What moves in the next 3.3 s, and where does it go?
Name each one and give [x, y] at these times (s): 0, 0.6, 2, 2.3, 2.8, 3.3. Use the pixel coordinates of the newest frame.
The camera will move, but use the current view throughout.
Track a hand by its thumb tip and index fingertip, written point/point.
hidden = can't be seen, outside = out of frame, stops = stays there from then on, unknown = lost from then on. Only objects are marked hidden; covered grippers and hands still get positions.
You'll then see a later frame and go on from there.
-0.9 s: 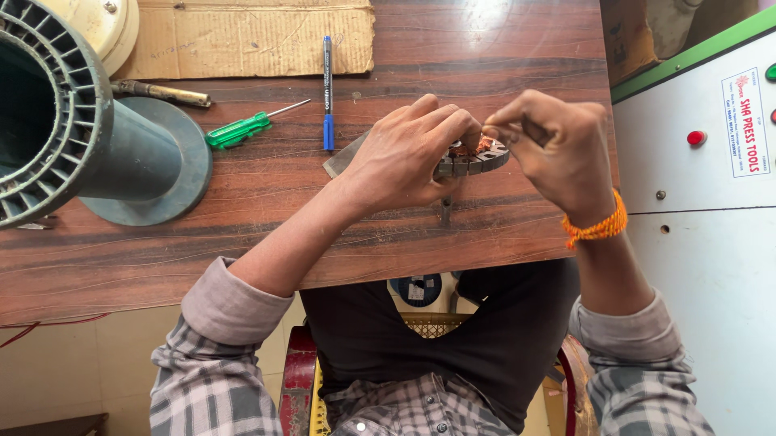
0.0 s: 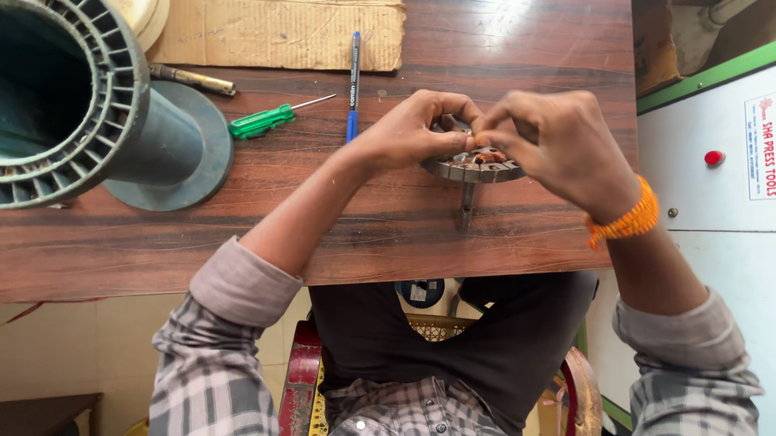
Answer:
thin copper wire: [474, 136] [470, 187] [493, 134] [487, 121] [479, 112] [483, 169]
left hand: [472, 144]/[481, 139] [478, 154]/[483, 148] [462, 157]/[474, 138] [482, 182]/[464, 147] [491, 139]/[486, 96] [475, 156]/[480, 150]
right hand: [482, 136]/[490, 122] [470, 223]/[467, 218] [498, 122]/[503, 120] [488, 109]/[498, 108] [480, 107]/[499, 98] [487, 187]/[494, 175]

